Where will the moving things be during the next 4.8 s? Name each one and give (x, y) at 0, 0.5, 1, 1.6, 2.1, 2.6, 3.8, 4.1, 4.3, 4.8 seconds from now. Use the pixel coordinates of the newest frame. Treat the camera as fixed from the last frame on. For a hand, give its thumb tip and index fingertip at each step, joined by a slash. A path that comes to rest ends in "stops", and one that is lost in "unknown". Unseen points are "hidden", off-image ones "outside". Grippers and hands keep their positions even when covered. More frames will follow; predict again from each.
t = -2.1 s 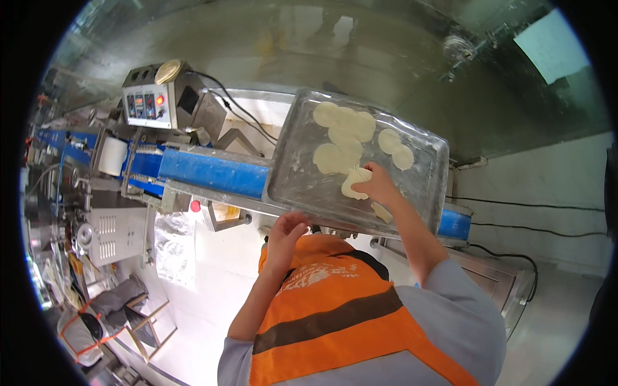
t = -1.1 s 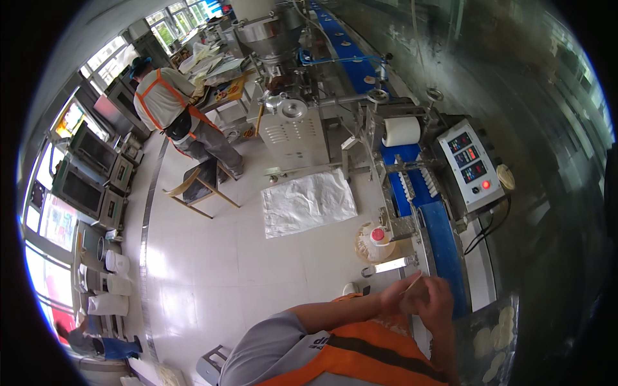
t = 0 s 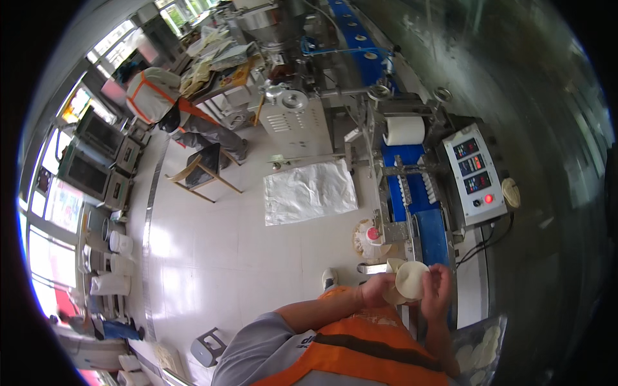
stack of round dough wrappers: (394, 288) (380, 278) (366, 273) (384, 260) (375, 281) (373, 272) (386, 251) (388, 250) (388, 251) (381, 247)
round dough wrapper: (411, 280) (435, 252) (426, 223) (421, 202) (421, 202) (421, 202) (421, 202) (421, 202) hidden hidden
round dough wrapper: hidden hidden hidden hidden (391, 261) (424, 245) (433, 203) stops
left hand: (401, 275)/(415, 276) (377, 272)/(389, 269) (366, 277)/(371, 267) (371, 249)/(395, 253) (371, 254)/(397, 258) (373, 268)/(382, 259) (373, 259)/(392, 245) (366, 238)/(393, 243) (363, 238)/(389, 245) (365, 239)/(389, 240)
right hand: (425, 275)/(432, 268) (433, 251)/(438, 242) (426, 219)/(436, 213) (381, 275)/(387, 265) (406, 257)/(409, 253) (438, 238)/(439, 234) (380, 273)/(388, 256) (380, 276)/(385, 266) (381, 273)/(386, 262) (407, 254)/(405, 249)

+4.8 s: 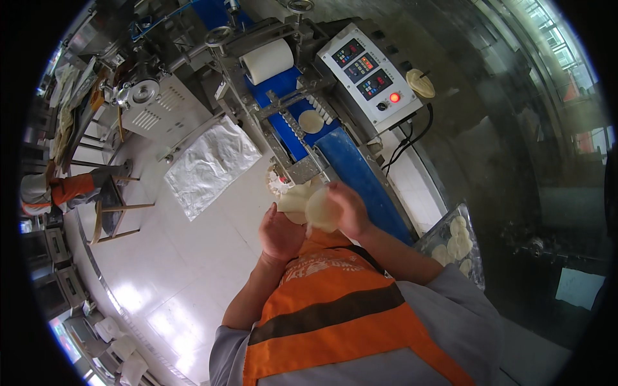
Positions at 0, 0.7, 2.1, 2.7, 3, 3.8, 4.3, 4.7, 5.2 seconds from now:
stack of round dough wrappers: (295, 203) (295, 220) (307, 218) (314, 219) (313, 226) (302, 228) (291, 209) (304, 196) (312, 204)
round dough wrapper: (323, 209) (336, 149) (301, 110) (301, 110) (301, 110) hidden hidden hidden hidden
round dough wrapper: hidden hidden hidden hidden hidden (337, 152) (309, 140) stops
left hand: (272, 204)/(299, 190) (291, 217)/(297, 207) (289, 209)/(310, 200) (296, 215)/(315, 206) (309, 221)/(319, 215) (297, 226)/(303, 216) (290, 225)/(293, 201) (300, 215)/(311, 196) (302, 208)/(311, 196)
right hand: (326, 198)/(322, 192) (338, 142)/(343, 139) (313, 223)/(314, 210) (328, 202)/(329, 198) (318, 217)/(322, 208) (343, 144)/(348, 141) (306, 198)/(307, 186) (306, 218)/(308, 210) (318, 204)/(317, 204)

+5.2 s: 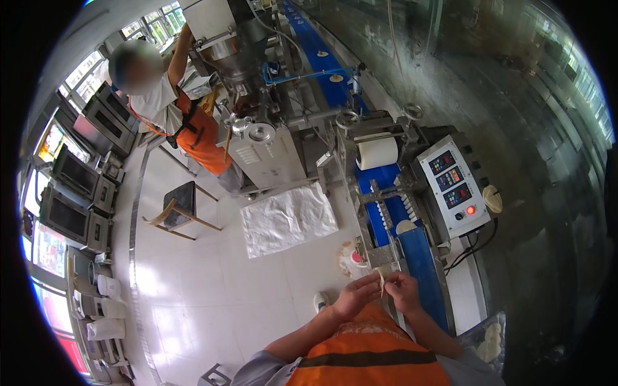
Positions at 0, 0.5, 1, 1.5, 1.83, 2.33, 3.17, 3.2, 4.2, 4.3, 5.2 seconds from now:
stack of round dough wrappers: (382, 283) (384, 287) (380, 284) (381, 285) (381, 284) (382, 286) (399, 289) (408, 289) (405, 292) (402, 294) (379, 289)
left hand: (374, 284)/(383, 277) (376, 287)/(380, 281) (370, 287)/(380, 283) (377, 296)/(385, 292) (376, 292)/(384, 288) (380, 292)/(378, 291) (374, 295)/(372, 297) (373, 295)/(371, 296) (373, 292)/(377, 291) (373, 291)/(376, 290) (357, 292)/(356, 282)
right hand: (387, 284)/(386, 284) (393, 284)/(389, 282) (377, 299)/(380, 289) (381, 298)/(386, 290) (384, 296)/(387, 288) (387, 288)/(388, 285) (381, 293)/(383, 288) (380, 292)/(381, 288) (379, 292)/(377, 285) (383, 292)/(380, 286) (411, 239)/(417, 241)

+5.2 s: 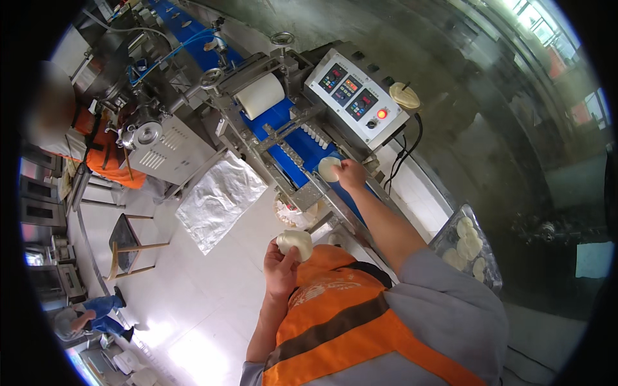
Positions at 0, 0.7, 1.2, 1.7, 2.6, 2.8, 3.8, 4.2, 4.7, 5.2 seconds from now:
stack of round dough wrappers: (295, 244) (330, 186) (334, 171) (360, 172) (360, 172) (360, 172) (360, 172) (360, 172) hidden hidden
round dough wrapper: (329, 169) (328, 155) (328, 155) (328, 155) hidden hidden hidden hidden hidden hidden
small stack of dough wrappers: (455, 259) (455, 259) (455, 259) (455, 259) (455, 259) (455, 259) (435, 257) (433, 267) (351, 270) (295, 260)
round dough wrapper: hidden hidden hidden hidden hidden hidden hidden hidden (403, 263) (337, 167)
left hand: (294, 247)/(289, 237) (302, 236)/(301, 225) (298, 244)/(298, 234) (303, 241)/(304, 231) (368, 280)/(371, 273) (383, 284)/(385, 277) (388, 288)/(389, 280) (394, 280)/(399, 273) (351, 268)/(361, 259) (290, 257)/(297, 250)
right hand: (334, 166)/(342, 166) (333, 186)/(334, 185) (337, 171)/(344, 169) (342, 229)/(346, 227) (454, 255)/(456, 262) (452, 251)/(453, 256) (438, 255)/(443, 253) (445, 264)/(441, 256) (402, 244)/(397, 241) (346, 160)/(342, 162)

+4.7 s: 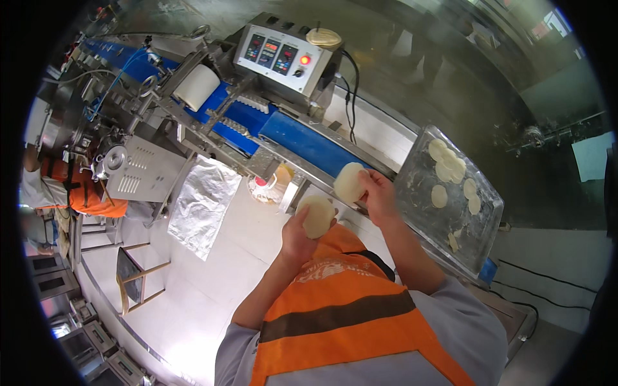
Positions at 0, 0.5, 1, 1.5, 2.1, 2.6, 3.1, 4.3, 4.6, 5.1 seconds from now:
small stack of dough wrappers: (316, 216) (263, 225) (254, 203) (257, 187) (271, 201) (257, 215) (264, 210) (277, 122) stops
round dough wrapper: (350, 182) (273, 121) (267, 125) (211, 107) (211, 107) (211, 107) (211, 107) hidden hidden hidden
round dough wrapper: hidden hidden hidden hidden (264, 132) (272, 128) (245, 105) stops
left hand: (312, 212)/(322, 202) (257, 223)/(264, 215) (250, 204)/(257, 195) (239, 193)/(261, 177) (270, 199)/(274, 192) (257, 215)/(259, 205) (260, 209)/(263, 199) (255, 215)/(258, 204) (277, 208)/(280, 198) (329, 215)/(333, 208)
right hand: (361, 174)/(356, 174) (286, 115)/(285, 119) (281, 125)/(291, 118) (265, 198)/(262, 187) (282, 130)/(278, 132) (287, 125)/(290, 123) (269, 175)/(271, 169) (296, 132)/(298, 122) (332, 164)/(333, 159) (436, 196)/(445, 198)

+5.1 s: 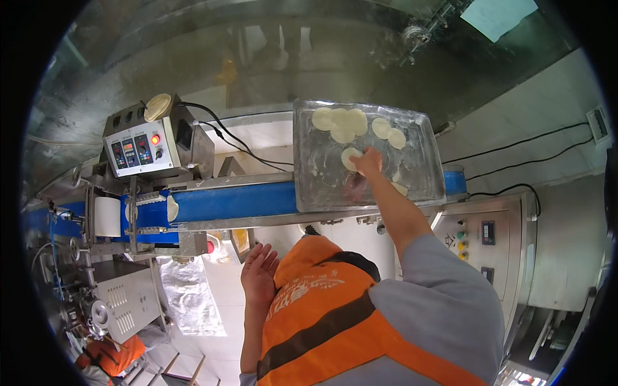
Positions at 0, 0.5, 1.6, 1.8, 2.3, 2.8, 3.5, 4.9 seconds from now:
pile of round dough wrappers: (342, 124) (336, 126) (319, 131) (318, 130) (322, 142) (252, 247) (219, 302) (187, 312)
left hand: (261, 256)/(261, 245) (283, 237)/(280, 228) (290, 229)/(290, 222) (292, 225)/(291, 218) (281, 231)/(280, 222) (236, 232)/(253, 220) (212, 290)/(213, 273) (181, 319)/(181, 283)
right hand: (355, 157)/(366, 152) (336, 123)/(342, 121) (314, 129)/(320, 116) (313, 129)/(317, 118) (323, 137)/(323, 134) (262, 230)/(256, 218) (212, 288)/(204, 281) (179, 226)/(175, 214)

